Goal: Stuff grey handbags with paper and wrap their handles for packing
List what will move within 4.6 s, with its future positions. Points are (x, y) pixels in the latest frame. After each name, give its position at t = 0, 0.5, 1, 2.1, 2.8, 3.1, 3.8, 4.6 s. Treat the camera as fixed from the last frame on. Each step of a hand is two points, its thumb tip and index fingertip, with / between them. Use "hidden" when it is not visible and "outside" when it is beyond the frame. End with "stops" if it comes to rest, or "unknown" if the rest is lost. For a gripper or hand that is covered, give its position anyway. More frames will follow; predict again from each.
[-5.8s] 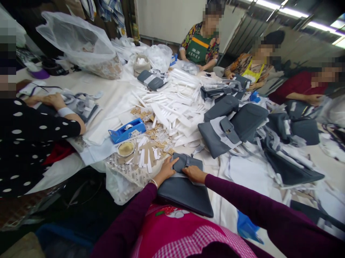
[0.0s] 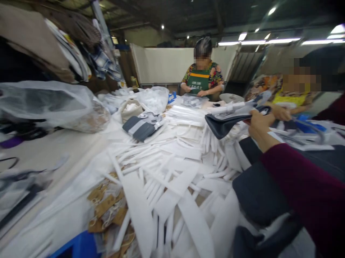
grey handbag with gold clasp: (233, 119) (105, 150) (100, 164) stops
right hand: (249, 112)/(258, 108) (72, 184)/(71, 183) outside unknown

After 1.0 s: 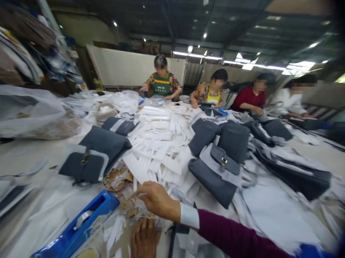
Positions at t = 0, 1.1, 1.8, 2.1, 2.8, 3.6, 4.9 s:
grey handbag with wrapped coiled straps: (186, 242) outside outside outside outside outside outside
left hand: (155, 237)/(154, 222) (180, 242)/(177, 234) outside/(176, 256) outside outside outside outside
right hand: (142, 196)/(137, 197) (247, 243)/(242, 233) (234, 253)/(228, 236) outside outside outside outside

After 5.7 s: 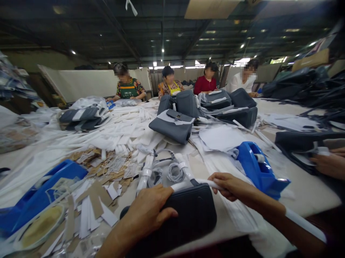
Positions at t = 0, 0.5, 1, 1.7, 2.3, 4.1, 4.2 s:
grey handbag with wrapped coiled straps: (172, 204) (170, 202) (170, 204) (166, 207) (168, 207) (170, 199) (170, 200)
narrow white foam tube: (194, 183) (182, 187) (180, 190) hidden hidden hidden hidden
left hand: (177, 212)/(173, 203) (179, 213)/(170, 199) (180, 214)/(170, 200) (172, 198)/(174, 191) (161, 192)/(163, 194) (169, 155)/(167, 156) (169, 154)/(167, 157)
right hand: (211, 179)/(212, 186) (202, 186)/(198, 186) (192, 187)/(192, 190) (175, 193)/(170, 192) (173, 188)/(171, 193) unknown

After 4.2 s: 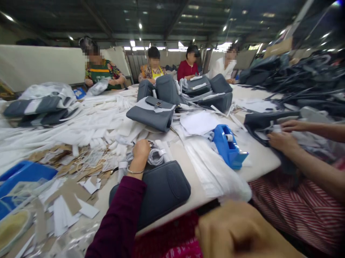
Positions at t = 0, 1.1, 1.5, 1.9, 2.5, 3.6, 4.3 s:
grey handbag with wrapped coiled straps: (152, 185) (145, 195) (142, 198) (140, 193) (143, 194) stops
left hand: (149, 143)/(147, 146) (115, 165)/(112, 159) (92, 228)/(81, 220) unknown
right hand: outside (180, 192)/(178, 177) (178, 194)/(178, 181) (176, 193)/(176, 180) (177, 184)/(180, 165) (172, 172)/(172, 167) (158, 190)/(153, 178)

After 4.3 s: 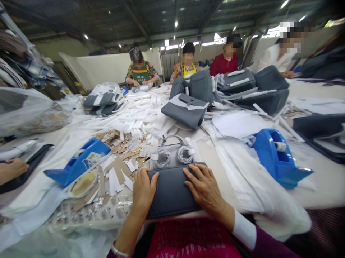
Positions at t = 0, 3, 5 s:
grey handbag with wrapped coiled straps: (174, 182) (177, 180) (177, 172)
left hand: (155, 173)/(151, 170) (181, 142)/(180, 142) (165, 138)/(169, 139)
right hand: (187, 182)/(184, 170) (252, 147)/(258, 151) unknown

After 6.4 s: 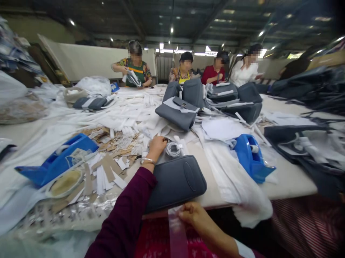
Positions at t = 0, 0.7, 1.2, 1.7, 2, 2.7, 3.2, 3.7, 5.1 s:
wide translucent white wrapping strip: (177, 231) (167, 161) (162, 128) (158, 132) (154, 141) (161, 160) (161, 165) (165, 176) (170, 190)
left hand: (166, 141)/(165, 143) (158, 134)/(159, 135) (156, 131)/(158, 132) (150, 131)/(154, 132) (154, 133)/(159, 134) (153, 151)/(163, 146) (156, 149)/(162, 146) (157, 149)/(162, 150) (168, 198)/(174, 181)
right hand: (177, 216)/(177, 220) (172, 193)/(170, 193) (172, 148)/(170, 144) (158, 139)/(158, 140) (155, 149)/(154, 152) (163, 167)/(159, 172) (159, 178)/(158, 181) (163, 196)/(163, 197) (183, 224)/(180, 224)

